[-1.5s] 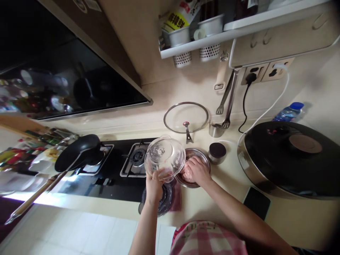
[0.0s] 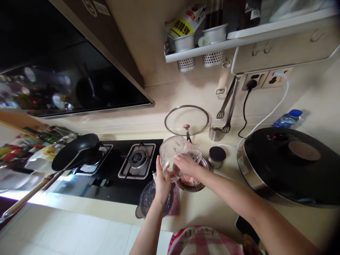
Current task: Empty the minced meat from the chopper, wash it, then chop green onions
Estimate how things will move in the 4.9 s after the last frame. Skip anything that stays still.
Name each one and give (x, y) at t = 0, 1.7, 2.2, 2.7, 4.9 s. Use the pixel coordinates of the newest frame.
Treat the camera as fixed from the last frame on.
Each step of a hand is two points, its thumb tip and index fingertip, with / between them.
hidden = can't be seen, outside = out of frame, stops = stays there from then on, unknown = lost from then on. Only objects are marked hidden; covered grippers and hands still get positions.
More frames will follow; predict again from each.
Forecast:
clear plastic chopper bowl: hidden (175, 156) (173, 156) hidden outside
minced meat: (189, 180) (182, 179) (185, 178) (184, 177) (161, 196)
right hand: (177, 165)/(175, 165) (185, 174)/(178, 166) (188, 171)/(188, 173) (184, 167)/(183, 173) unknown

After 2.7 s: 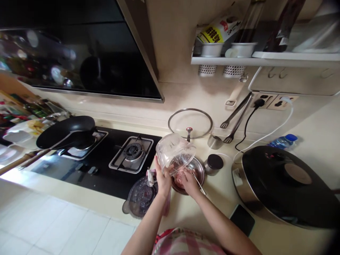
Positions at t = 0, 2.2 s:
minced meat: (181, 178) (156, 194)

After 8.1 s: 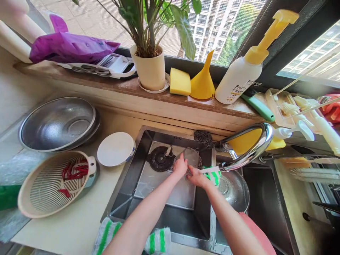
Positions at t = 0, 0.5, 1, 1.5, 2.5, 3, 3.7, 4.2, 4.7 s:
dark round chopper lid: (160, 159) (160, 159) (160, 159) (160, 159) (160, 159) (160, 159) (160, 159) (161, 156) (190, 159)
chopper blade with white shaft: (168, 152) (169, 151) (172, 154) hidden hidden hidden (141, 193) (138, 197) (154, 202)
left hand: (186, 161)/(182, 155) (170, 160)/(171, 159) (171, 148)/(171, 149) (200, 170)/(202, 172) (188, 164)/(184, 170) (191, 169)/(190, 170) (136, 192)/(132, 199) (134, 196)/(129, 205) (153, 187)/(151, 191)
right hand: (188, 175)/(185, 172) (189, 176)/(189, 177) (195, 163)/(193, 162) (208, 170)/(204, 169) (205, 170)/(201, 167) (200, 176)/(198, 174) (164, 177)/(160, 174) (162, 160)/(161, 162) (194, 169)/(193, 168)

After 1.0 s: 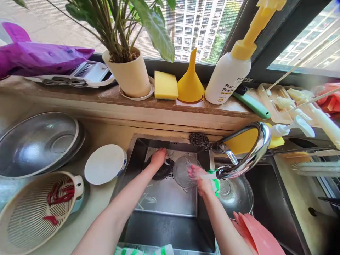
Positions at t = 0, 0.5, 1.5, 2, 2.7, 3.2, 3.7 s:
dark round chopper lid: (161, 169) (161, 169) (161, 169) (161, 169) (161, 169) (157, 164) (187, 165)
chopper blade with white shaft: (167, 161) hidden hidden hidden (136, 210) (133, 216) (150, 220)
left hand: (166, 154)/(167, 155) (199, 175)/(200, 177) (185, 170)/(182, 177) (189, 175)/(188, 177) (130, 210)/(128, 217) (128, 216)/(125, 225) (148, 202)/(147, 206)
right hand: (192, 168)/(190, 167) (206, 176)/(202, 174) (202, 177)/(199, 173) (199, 183)/(196, 180) (162, 186)/(158, 183) (159, 168)/(158, 169) (192, 175)/(191, 173)

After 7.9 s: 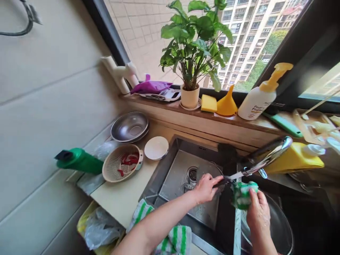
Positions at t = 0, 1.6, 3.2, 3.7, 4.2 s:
clear plastic chopper bowl: hidden (206, 174) (203, 185) (206, 185) (214, 192)
left hand: (216, 190)/(222, 177) (159, 182)/(159, 176) (163, 183)/(160, 180) (165, 179)/(162, 176) (217, 178)/(222, 176)

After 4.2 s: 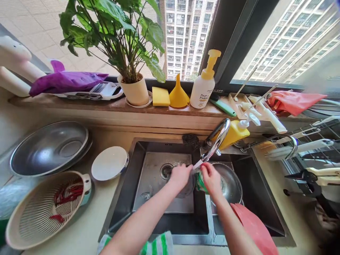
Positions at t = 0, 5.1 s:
left hand: (186, 171)/(190, 167) (48, 139)/(60, 128)
right hand: (207, 162)/(205, 159) (171, 189)/(174, 191)

